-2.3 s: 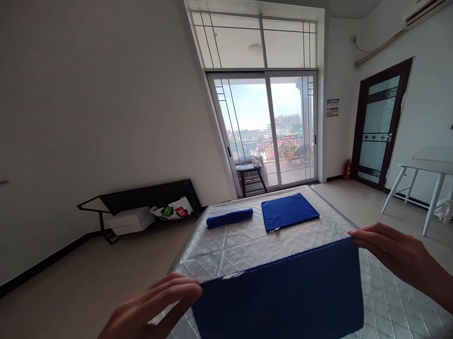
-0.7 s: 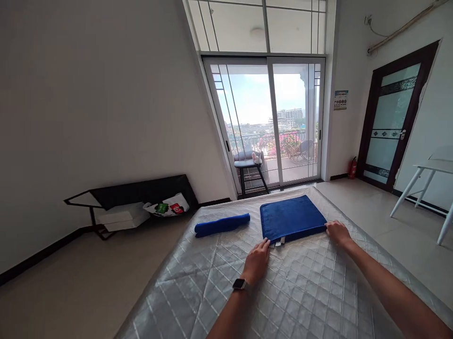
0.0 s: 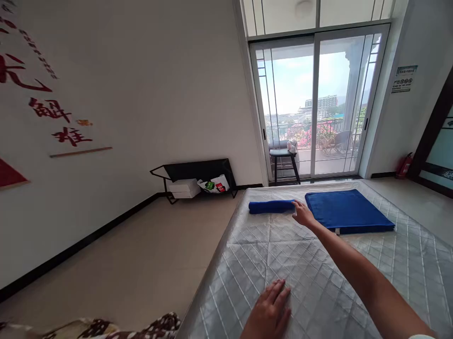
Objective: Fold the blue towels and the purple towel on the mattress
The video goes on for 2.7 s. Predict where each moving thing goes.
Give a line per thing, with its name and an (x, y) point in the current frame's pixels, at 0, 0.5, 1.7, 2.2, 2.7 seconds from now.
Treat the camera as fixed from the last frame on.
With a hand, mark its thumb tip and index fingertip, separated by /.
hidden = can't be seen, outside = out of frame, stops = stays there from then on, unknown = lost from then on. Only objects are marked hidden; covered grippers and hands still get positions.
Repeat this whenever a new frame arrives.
blue towel: (273, 206) (276, 225) (358, 319) (356, 317) (355, 306)
left hand: (285, 308)/(292, 289) (287, 308)/(294, 289) (319, 336)/(306, 322) outside/(329, 320) outside/(327, 332)
right hand: (294, 214)/(291, 203) (292, 240)/(289, 232) (388, 273)/(378, 259) outside outside

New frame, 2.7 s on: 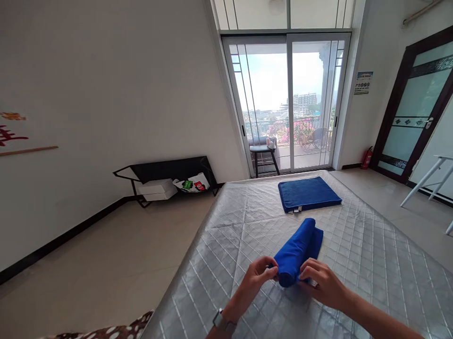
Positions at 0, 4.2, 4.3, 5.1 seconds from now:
blue towel: (298, 250) (287, 284) stops
right hand: (298, 280)/(298, 282) (336, 231)/(334, 221) (336, 231)/(335, 221) (340, 229)/(340, 220)

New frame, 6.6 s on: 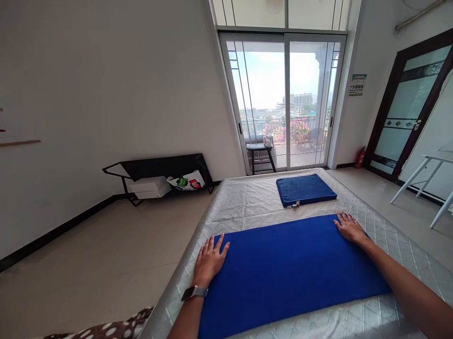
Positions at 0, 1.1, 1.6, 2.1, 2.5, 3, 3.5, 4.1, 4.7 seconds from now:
left hand: (225, 245)/(220, 234) (224, 246)/(219, 235) (226, 245)/(221, 234) (223, 247)/(221, 235) (223, 245)/(219, 234) (222, 245)/(220, 236) (292, 281)/(292, 258) unknown
right hand: (334, 220)/(336, 212) (338, 218)/(341, 211) (320, 221)/(318, 210) (311, 252)/(312, 236) (366, 245)/(364, 229) (332, 232)/(331, 220) (331, 232)/(330, 221) (331, 231)/(331, 220) (332, 219)/(333, 211)

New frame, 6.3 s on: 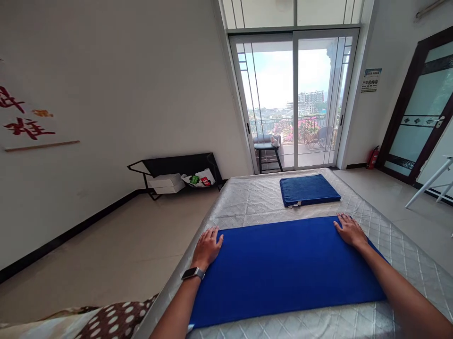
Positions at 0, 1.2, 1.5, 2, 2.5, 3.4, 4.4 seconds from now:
left hand: (221, 234)/(220, 227) (225, 231)/(228, 225) (226, 234)/(227, 228) (240, 224)/(234, 225) (290, 235)/(288, 224) (225, 237)/(220, 227) (224, 238)/(221, 227)

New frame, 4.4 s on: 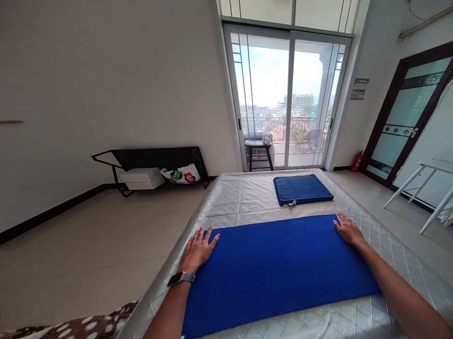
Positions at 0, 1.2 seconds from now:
right hand: (334, 221)/(335, 213) (354, 232)/(357, 224)

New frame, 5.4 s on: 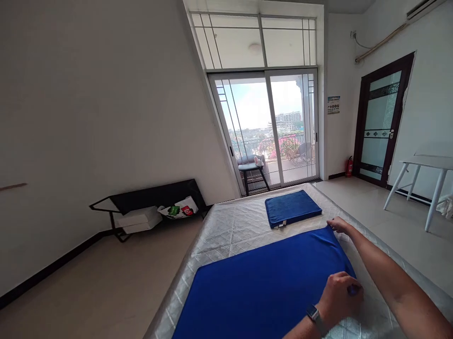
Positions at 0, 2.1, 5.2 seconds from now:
blue towel: (265, 285) (227, 309) (270, 292)
right hand: (322, 220)/(325, 224) (209, 251)/(203, 254) (302, 317)/(298, 286)

